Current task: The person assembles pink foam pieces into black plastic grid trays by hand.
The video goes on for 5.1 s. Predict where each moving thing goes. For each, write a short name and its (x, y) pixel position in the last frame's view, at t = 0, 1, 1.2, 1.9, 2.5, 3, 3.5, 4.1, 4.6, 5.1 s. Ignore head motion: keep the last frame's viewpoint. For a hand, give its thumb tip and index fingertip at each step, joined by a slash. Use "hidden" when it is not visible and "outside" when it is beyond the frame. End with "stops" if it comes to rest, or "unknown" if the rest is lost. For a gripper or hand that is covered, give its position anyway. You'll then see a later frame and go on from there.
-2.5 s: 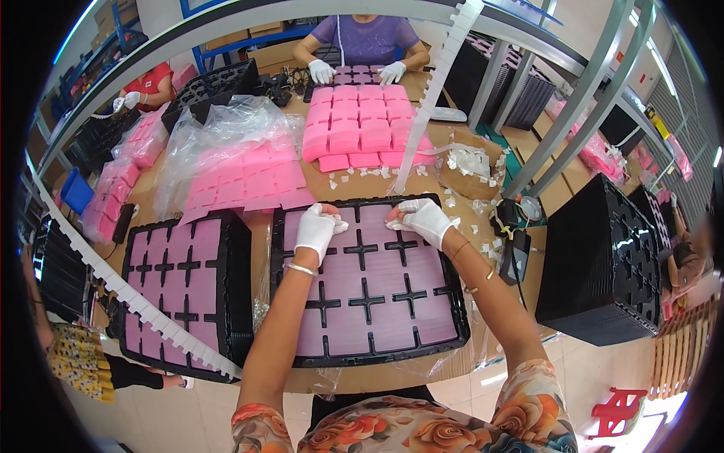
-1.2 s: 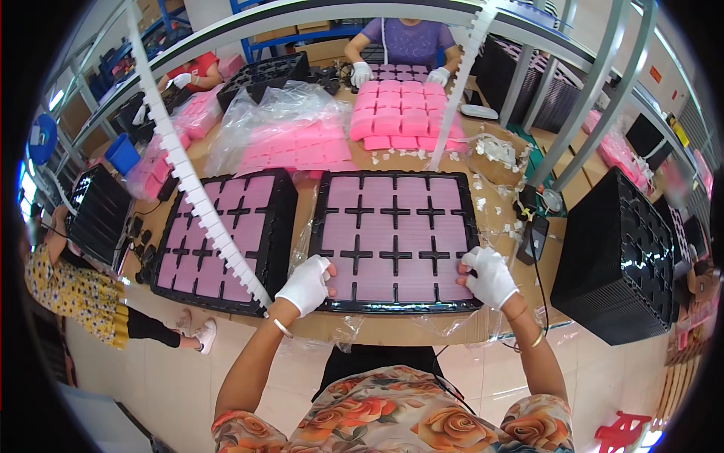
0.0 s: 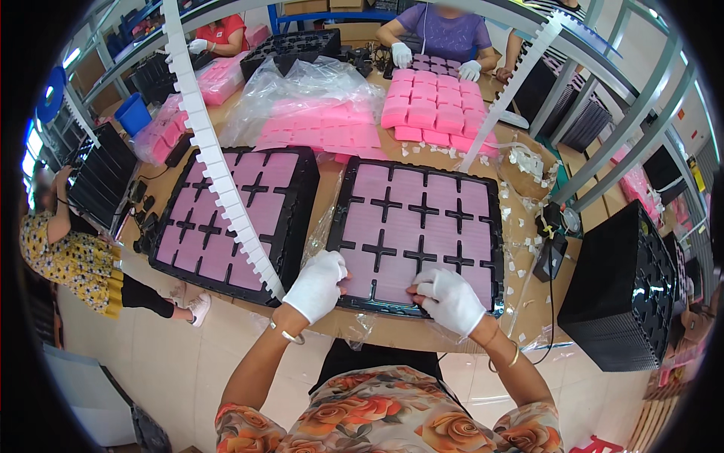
black grid tray lined with pink foam: (419, 233) (421, 237) (422, 225) (241, 253) (234, 208) (228, 218) (231, 210) (236, 209) (224, 211) (224, 211)
long white strip of adhesive tabs: (219, 176) (219, 176) (219, 176) (219, 176) (219, 176) (219, 176) (219, 176) (219, 176) (131, 137) (214, 109)
left hand: (341, 289)/(346, 276) (351, 221)/(337, 216) (349, 212)/(328, 193) (169, 240)/(159, 232) (183, 200)/(173, 195) (177, 213)/(165, 199) (182, 208)/(172, 200) (196, 213)/(185, 197) (187, 232)/(180, 211) (335, 315)/(327, 242)
right hand: (419, 298)/(415, 294) (495, 250)/(508, 236) (496, 248)/(507, 231) (322, 269)/(340, 242) (290, 215)/(310, 192) (282, 225)/(304, 197) (287, 216)/(310, 186) (288, 234)/(309, 201) (281, 307)/(278, 261) (324, 332)/(318, 299)

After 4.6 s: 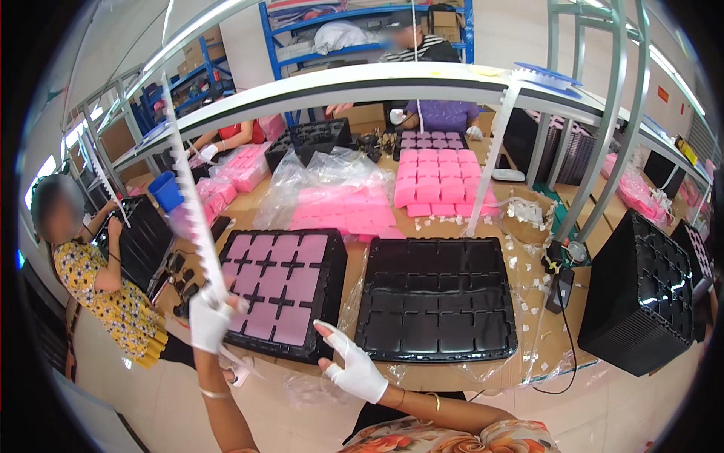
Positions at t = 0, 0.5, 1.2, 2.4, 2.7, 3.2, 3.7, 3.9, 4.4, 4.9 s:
long white strip of adhesive tabs: (195, 215) (284, 210) (311, 261) (254, 249) (230, 263) (283, 229) (284, 223) (294, 219) (288, 250) (289, 255)
left hand: (237, 299)/(230, 281) (371, 354)/(361, 305) (385, 341)/(377, 335) (372, 364)/(369, 369) (374, 358)/(370, 359) (376, 362)/(373, 362) (377, 362)/(372, 361) (379, 364)/(372, 364) (372, 359)/(369, 360) (358, 376)/(353, 381)
right hand: (322, 362)/(320, 324) (360, 383)/(354, 356) (406, 369)/(404, 356) (403, 254)/(402, 254) (404, 254)/(401, 254) (402, 254)/(400, 254) (401, 255)/(403, 253) (401, 255)/(399, 251) (391, 358)/(392, 351) (398, 337)/(396, 335)

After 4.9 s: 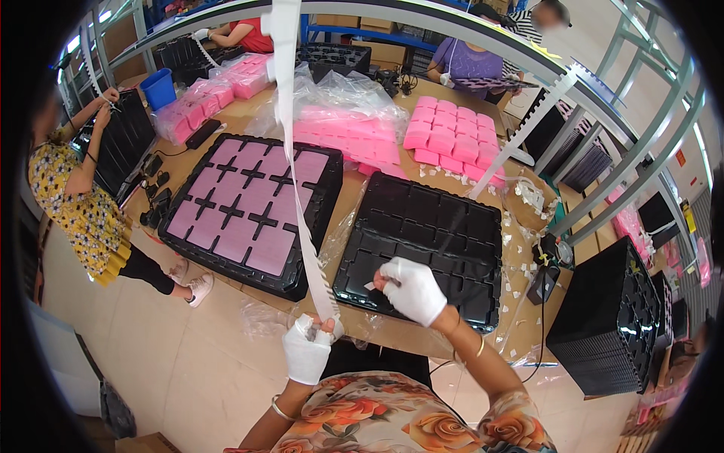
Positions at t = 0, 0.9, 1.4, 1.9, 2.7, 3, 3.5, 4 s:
long white strip of adhesive tabs: (291, 164) (311, 179) (285, 174) (251, 146) (195, 181) (171, 190) (201, 173) (302, 157)
left hand: (332, 320)/(325, 324) (335, 317)/(328, 321) (350, 323)/(341, 327) (388, 329)/(381, 326) (350, 333)/(347, 329) (356, 322)/(352, 317) (363, 312)/(360, 305) (400, 320)/(400, 314)
right hand: (383, 283)/(382, 282) (372, 277)/(377, 274) (388, 315)/(391, 312) (398, 326)/(399, 318) (474, 300)/(475, 300) (468, 301)/(472, 302) (471, 309)/(473, 308) (425, 324)/(425, 315)

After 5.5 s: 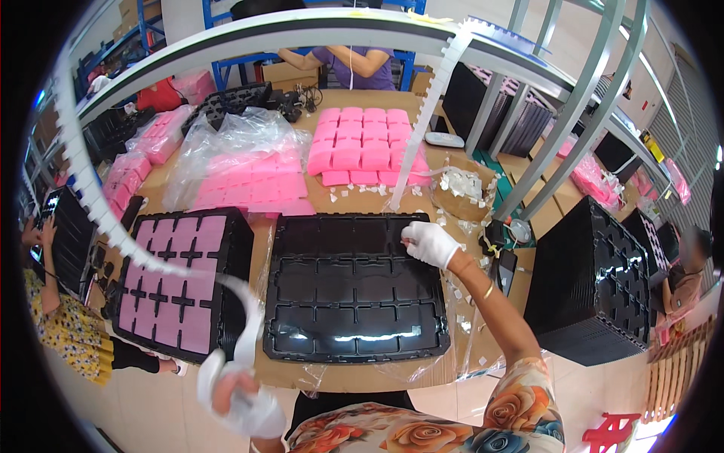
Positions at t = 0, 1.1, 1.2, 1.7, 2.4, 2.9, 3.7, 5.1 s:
long white strip of adhesive tabs: (115, 232) (109, 174) stops
pink foam grid sheet: (251, 188) (251, 188) (250, 181) (256, 179) (286, 150) (356, 231) (361, 279) (357, 275)
left hand: (242, 379)/(230, 372) (263, 209)/(261, 209) (260, 208)/(259, 207) (235, 197)/(240, 193) (231, 161)/(240, 149) (300, 260)/(318, 234) (285, 316)/(288, 313) (285, 314)/(288, 309)
right hand: (409, 244)/(409, 240) (303, 216)/(306, 202) (297, 210)/(296, 205) (286, 183)/(292, 181) (349, 133)/(352, 129) (447, 247)/(452, 246) (426, 329)/(423, 324) (431, 320)/(424, 313)

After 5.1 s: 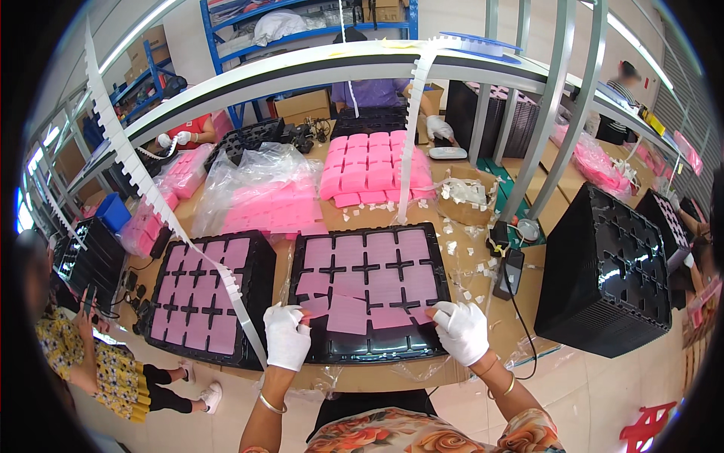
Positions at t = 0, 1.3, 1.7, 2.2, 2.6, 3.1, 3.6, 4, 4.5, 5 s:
black plastic grid tray: (369, 292) (369, 292) (369, 292) (369, 292) (369, 292) (369, 292) (369, 292) (369, 288) (373, 258) (164, 362)
pink foam grid sheet: (368, 282) (367, 292) (367, 292) (367, 292) (367, 292) (367, 292) (367, 292) (367, 287) (370, 262) (161, 363)
left hand: (305, 321)/(308, 316) (325, 282)/(335, 279) (316, 282)/(321, 280) (312, 247)/(317, 244) (319, 244)/(323, 242) (309, 246)/(311, 243) (313, 315)/(322, 315) (305, 314)/(294, 306) (287, 338)/(257, 308) (129, 407)/(135, 392)
right hand: (440, 320)/(432, 314) (399, 295)/(388, 283) (412, 280)/(403, 280) (401, 251)/(394, 250) (390, 246)/(380, 243) (421, 239)/(422, 239) (423, 319)/(414, 322) (448, 294)/(455, 281) (489, 312)/(500, 265) (247, 411)/(236, 345)

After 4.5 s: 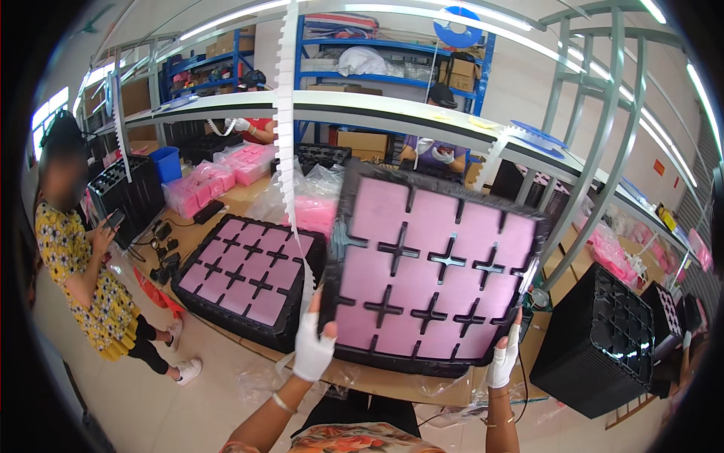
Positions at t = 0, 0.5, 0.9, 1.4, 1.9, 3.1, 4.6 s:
black plastic grid tray: (432, 274) (197, 307) (240, 280) (249, 270) stops
long white strip of adhesive tabs: (286, 170) (286, 170) (286, 170) (286, 170) (286, 170) (290, 195) (294, 198)
pink foam grid sheet: (433, 274) (195, 307) (240, 280) (247, 268) stops
left hand: (337, 322)/(316, 291) (118, 334)/(130, 325) (169, 265)/(173, 277) (191, 260)/(188, 267) (291, 285)/(293, 255) (324, 332)/(322, 340) (325, 326)/(328, 333)
right hand: (505, 338)/(517, 309) (271, 377)/(290, 313) (271, 323)/(307, 293) (278, 315)/(303, 286) (318, 315)/(332, 295) (360, 336)/(362, 334) (338, 340)/(340, 334)

